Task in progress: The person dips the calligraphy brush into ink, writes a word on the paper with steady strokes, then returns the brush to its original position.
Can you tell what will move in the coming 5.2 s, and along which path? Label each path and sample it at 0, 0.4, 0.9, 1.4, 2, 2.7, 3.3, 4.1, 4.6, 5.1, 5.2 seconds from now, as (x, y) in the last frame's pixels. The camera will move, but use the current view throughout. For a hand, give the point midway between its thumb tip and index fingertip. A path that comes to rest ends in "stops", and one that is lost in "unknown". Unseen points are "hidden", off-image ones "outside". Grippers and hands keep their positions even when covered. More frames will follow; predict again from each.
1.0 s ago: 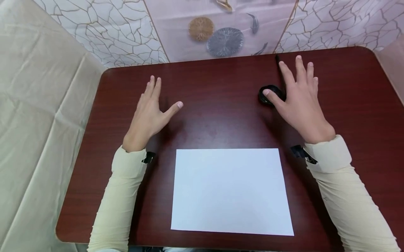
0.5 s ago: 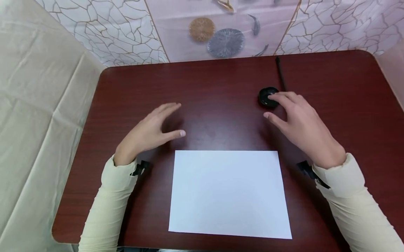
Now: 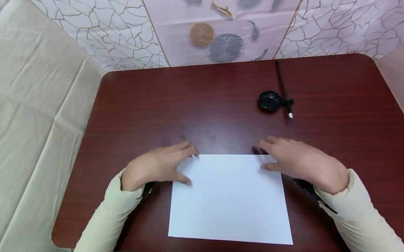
white sheet of paper: (228, 196) (228, 196) (228, 196) (230, 190) (230, 173) (230, 155) (231, 152) stops
left hand: (199, 169) (206, 181) (207, 188) (207, 182) (206, 166) (205, 151) (196, 154) stops
right hand: (261, 155) (256, 173) (256, 182) (253, 177) (255, 162) (255, 145) (255, 142) (266, 117) (296, 80) (292, 92) (291, 94)

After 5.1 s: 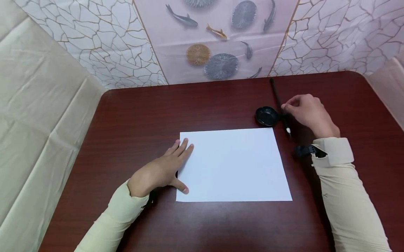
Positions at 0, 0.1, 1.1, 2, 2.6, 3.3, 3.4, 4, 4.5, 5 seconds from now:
black calligraphy brush: (280, 106) (280, 106) (283, 103) (311, 71) (296, 78) (292, 81) (292, 82) (295, 82) (301, 80) (293, 83)
right hand: (287, 106) (286, 107) (286, 105) (302, 84) (287, 89) (285, 90) (285, 90) (288, 91) (293, 88) (285, 90)

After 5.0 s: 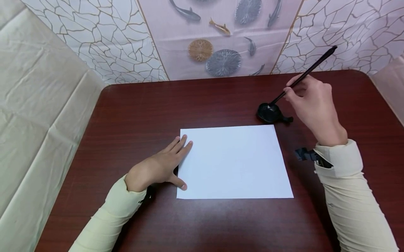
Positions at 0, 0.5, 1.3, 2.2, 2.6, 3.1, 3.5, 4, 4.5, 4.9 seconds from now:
black calligraphy brush: (298, 80) (296, 82) (302, 78) (301, 77) (318, 68) (310, 73) (282, 86) (258, 97) (233, 120) (229, 128)
right hand: (289, 88) (288, 90) (294, 85) (295, 83) (303, 74) (297, 77) (267, 95) (244, 110) (225, 127) (221, 134)

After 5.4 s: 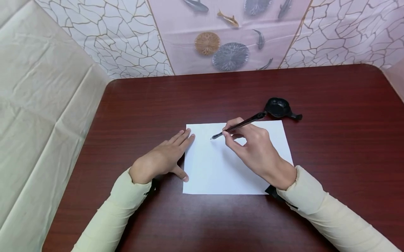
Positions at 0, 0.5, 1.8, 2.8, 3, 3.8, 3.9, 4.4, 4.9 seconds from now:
black calligraphy brush: (235, 127) (234, 130) (230, 146) (232, 135) (233, 134) (235, 137) (235, 139) (238, 146) (239, 145)
right hand: (228, 132) (226, 134) (223, 151) (224, 138) (224, 137) (228, 140) (228, 142) (231, 149) (231, 149)

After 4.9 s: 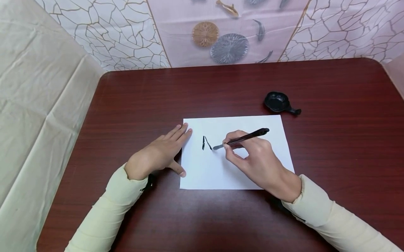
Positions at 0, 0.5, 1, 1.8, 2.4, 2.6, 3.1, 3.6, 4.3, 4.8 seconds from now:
black calligraphy brush: (237, 141) (236, 130) (237, 124) (244, 127) (240, 133) (241, 136) (242, 139) (242, 134) (248, 125) (257, 123)
right hand: (230, 145) (229, 134) (230, 127) (235, 130) (233, 137) (234, 140) (236, 144) (237, 141) (243, 130) (247, 124)

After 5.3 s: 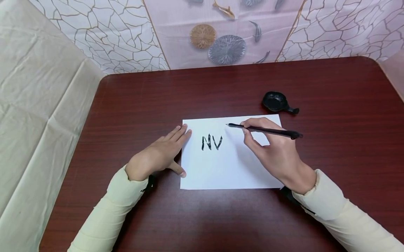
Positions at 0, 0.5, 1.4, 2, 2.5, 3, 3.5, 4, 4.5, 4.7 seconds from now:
black calligraphy brush: (259, 130) (261, 132) (255, 139) (255, 141) (264, 136) (266, 135) (264, 137) (263, 140) (268, 136) (267, 136)
right hand: (247, 127) (250, 131) (245, 139) (247, 144) (251, 136) (255, 134) (253, 138) (254, 143) (256, 138) (256, 136)

